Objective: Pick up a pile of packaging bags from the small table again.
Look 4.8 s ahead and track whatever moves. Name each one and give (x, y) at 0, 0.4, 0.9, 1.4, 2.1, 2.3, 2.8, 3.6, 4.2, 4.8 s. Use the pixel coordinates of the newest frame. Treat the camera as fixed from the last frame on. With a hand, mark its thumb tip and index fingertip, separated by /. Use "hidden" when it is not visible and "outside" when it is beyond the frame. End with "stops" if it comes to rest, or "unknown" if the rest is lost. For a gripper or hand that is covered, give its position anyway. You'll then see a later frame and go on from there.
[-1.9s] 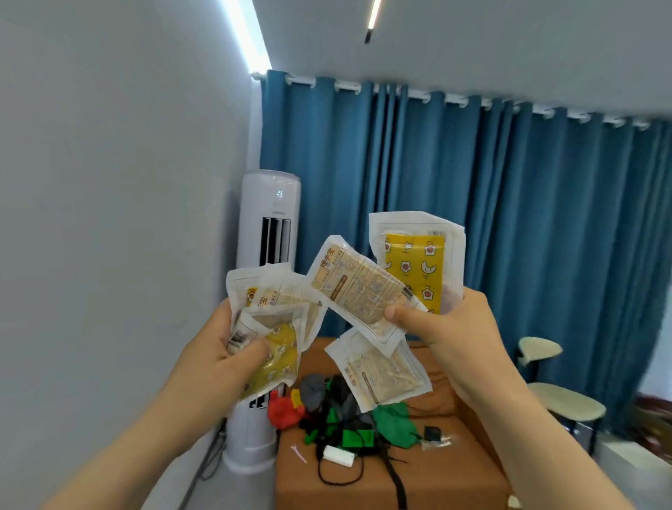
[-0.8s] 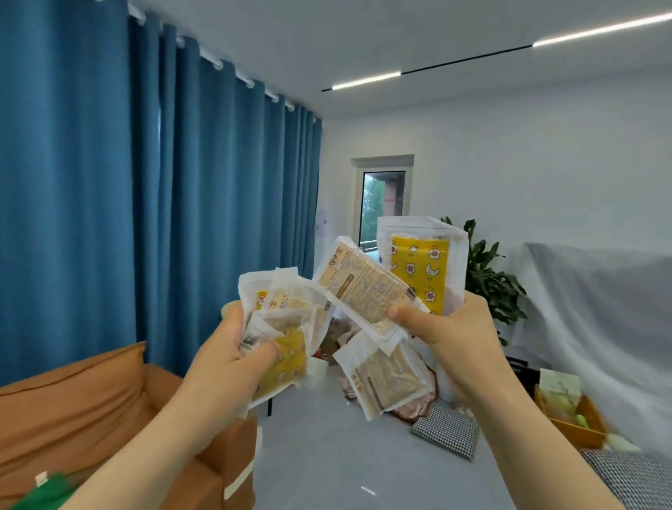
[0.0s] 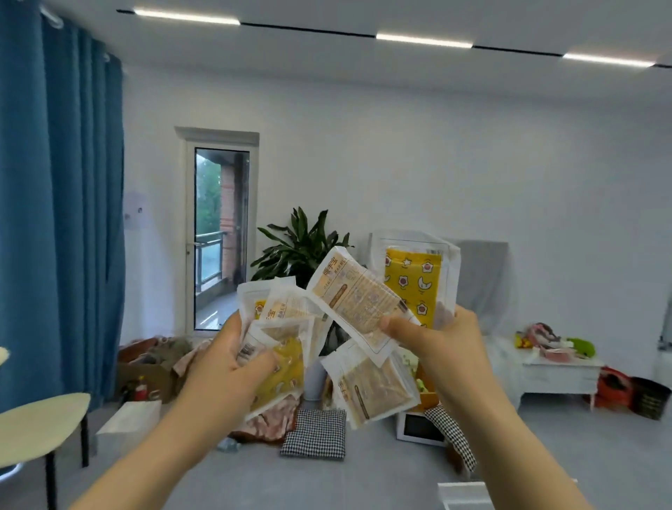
bunch of white and yellow snack bags: (281, 341) (339, 289) (345, 266) (377, 263) (432, 264) (447, 261) (496, 268) (555, 290) (576, 332) (592, 382)
bunch of white and yellow snack bags: (382, 313) (403, 281) (394, 266) (417, 263) (466, 265) (479, 265) (525, 272) (574, 304) (578, 356) (580, 418)
left hand: (280, 345)/(283, 314) (339, 292)/(341, 269) (345, 270)/(347, 255) (377, 267)/(378, 256) (431, 265)/(435, 255) (447, 263)/(449, 254) (497, 270)/(498, 259) (554, 293)/(561, 283) (574, 333)/(587, 327) (590, 382)/(601, 383)
right hand: (384, 316)/(387, 302) (400, 282)/(401, 270) (387, 266)/(390, 258) (410, 263)/(412, 257) (457, 265)/(458, 258) (470, 263)/(470, 257) (514, 269)/(513, 262) (555, 293)/(557, 286) (560, 332)/(563, 327) (567, 382)/(573, 380)

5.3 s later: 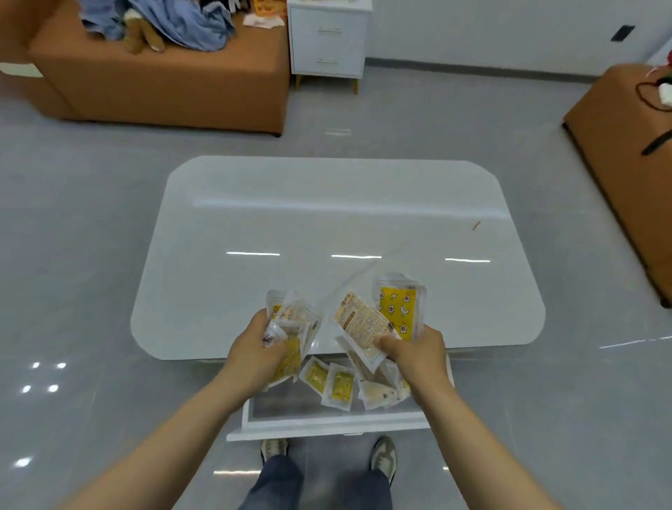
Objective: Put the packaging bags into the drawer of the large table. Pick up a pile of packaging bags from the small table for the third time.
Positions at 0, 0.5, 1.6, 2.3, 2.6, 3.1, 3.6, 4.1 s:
bunch of white and yellow snack bags: (291, 331) (274, 377) (296, 380) hidden hidden hidden hidden hidden
bunch of white and yellow snack bags: (380, 324) (349, 369) (365, 384) (369, 387) (369, 387) hidden hidden hidden
left hand: (286, 338)/(287, 314) (274, 384)/(270, 371) (306, 379)/(301, 374) (344, 382)/(345, 366) (448, 378)/(445, 357) outside unknown
right hand: (378, 342)/(381, 331) (343, 375)/(349, 369) (363, 393)/(374, 386) (405, 410)/(407, 388) (521, 414)/(516, 385) outside unknown

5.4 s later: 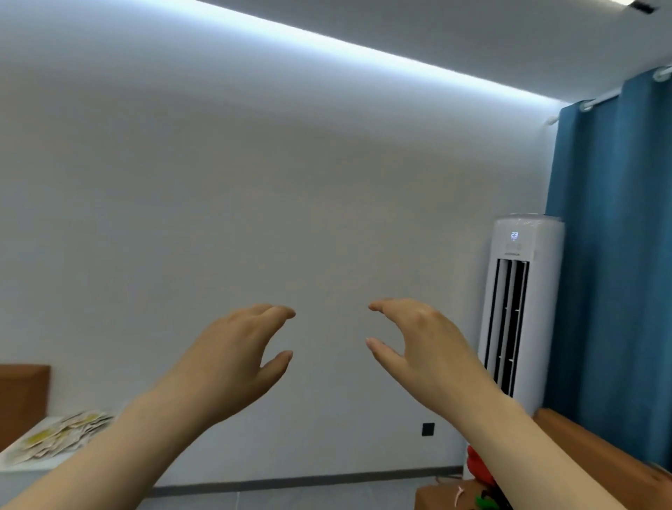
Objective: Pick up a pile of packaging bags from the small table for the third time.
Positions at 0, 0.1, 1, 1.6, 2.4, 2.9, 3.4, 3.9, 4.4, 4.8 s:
left hand: (301, 340)/(304, 296) (286, 333)/(290, 294) (193, 305)/(192, 288) (127, 315)/(125, 304) (75, 336)/(72, 333) (43, 353)/(44, 350) (64, 364)/(64, 364) (78, 388)/(76, 389) (81, 406)/(85, 404) (76, 417)/(91, 412)
right hand: (366, 332)/(365, 293) (345, 324)/(344, 291) (229, 299)/(226, 285) (162, 309)/(159, 300) (116, 331)/(115, 326) (92, 352)/(94, 351) (103, 361)/(107, 362) (105, 387)/(111, 391) (97, 406)/(105, 411) (87, 412)/(98, 417)

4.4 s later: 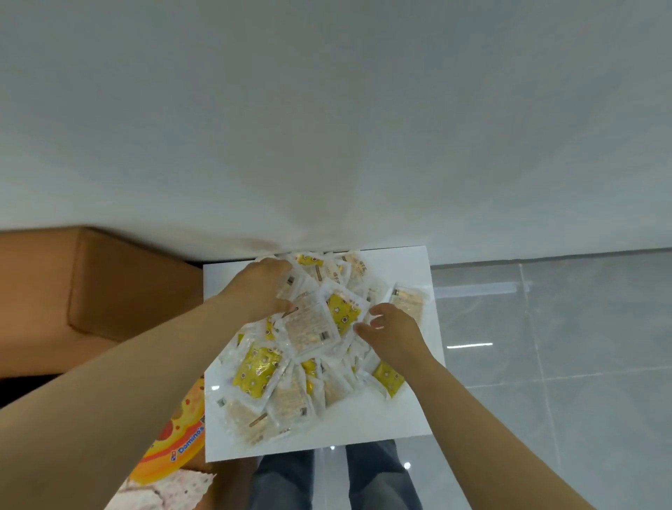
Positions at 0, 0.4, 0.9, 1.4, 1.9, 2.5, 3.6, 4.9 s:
bunch of white and beige snack bags: (288, 280) (288, 278) (288, 284) (281, 306) (266, 312) (270, 410) hidden hidden
bunch of white, beige and yellow snack bags: (327, 319) (327, 314) (327, 316) (329, 311) (348, 314) (441, 333) hidden hidden
left hand: (298, 304)/(289, 270) (290, 301)/(303, 262) (291, 298)/(282, 282) (294, 303)/(277, 294) (280, 300)/(260, 299) (285, 325)/(243, 347) unknown
right hand: (355, 321)/(369, 308) (330, 321)/(356, 318) (333, 316)/(348, 317) (312, 321)/(345, 299) (354, 322)/(355, 328) (474, 340)/(457, 290) unknown

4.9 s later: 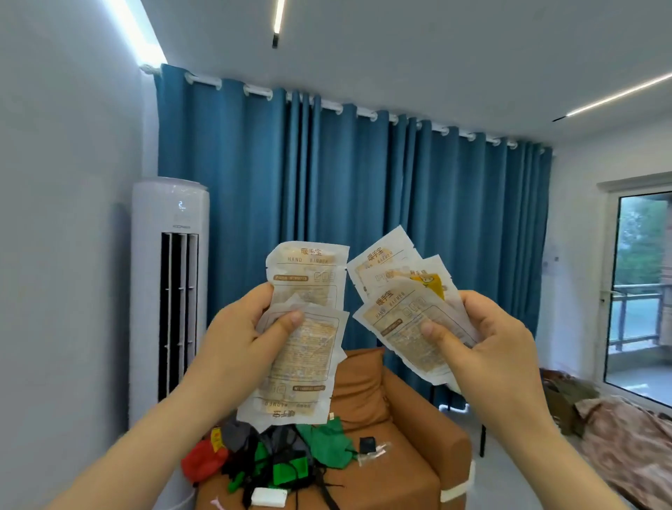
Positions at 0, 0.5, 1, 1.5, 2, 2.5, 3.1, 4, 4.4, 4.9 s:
bunch of white and beige snack bags: (300, 334) (426, 305) (440, 294) (465, 290) (534, 291) (581, 297) outside outside outside outside
bunch of white, beige and yellow snack bags: (408, 305) (493, 290) (489, 287) (508, 288) (577, 292) (623, 301) outside outside outside outside
left hand: (303, 309)/(310, 296) (426, 292)/(430, 286) (442, 285)/(446, 279) (470, 284)/(473, 278) (538, 285)/(541, 280) (587, 292)/(589, 287) outside outside outside outside
right hand: (417, 325)/(425, 311) (500, 301)/(502, 292) (494, 294)/(495, 289) (512, 295)/(511, 289) (580, 297)/(581, 296) (625, 307)/(625, 305) outside outside outside outside

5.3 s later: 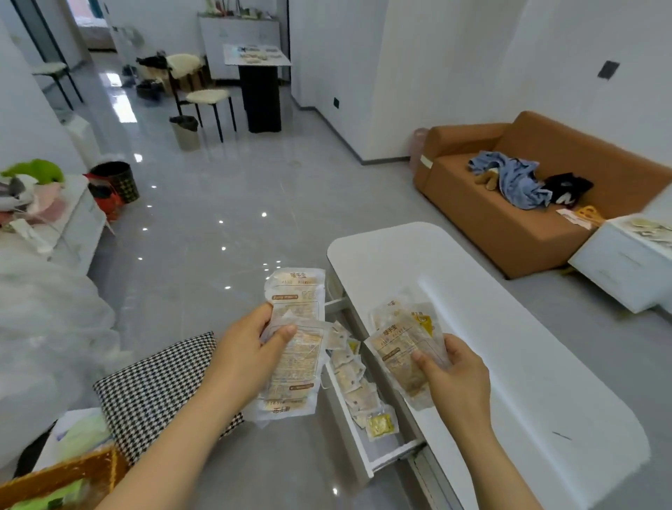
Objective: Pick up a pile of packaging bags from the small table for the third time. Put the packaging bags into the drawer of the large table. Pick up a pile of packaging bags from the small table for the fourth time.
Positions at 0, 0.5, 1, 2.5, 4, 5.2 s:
bunch of white and beige snack bags: (292, 345) (328, 291) (325, 281) (337, 296) hidden hidden
bunch of white, beige and yellow snack bags: (406, 348) (411, 317) (394, 301) (343, 312) hidden hidden
left hand: (292, 322)/(296, 310) (333, 273)/(336, 270) (332, 265)/(333, 265) (309, 305)/(310, 304) (457, 291)/(478, 289) unknown
right hand: (417, 351)/(418, 346) (418, 321)/(420, 316) (402, 306)/(401, 301) (347, 315)/(348, 313) (501, 338)/(535, 335) unknown

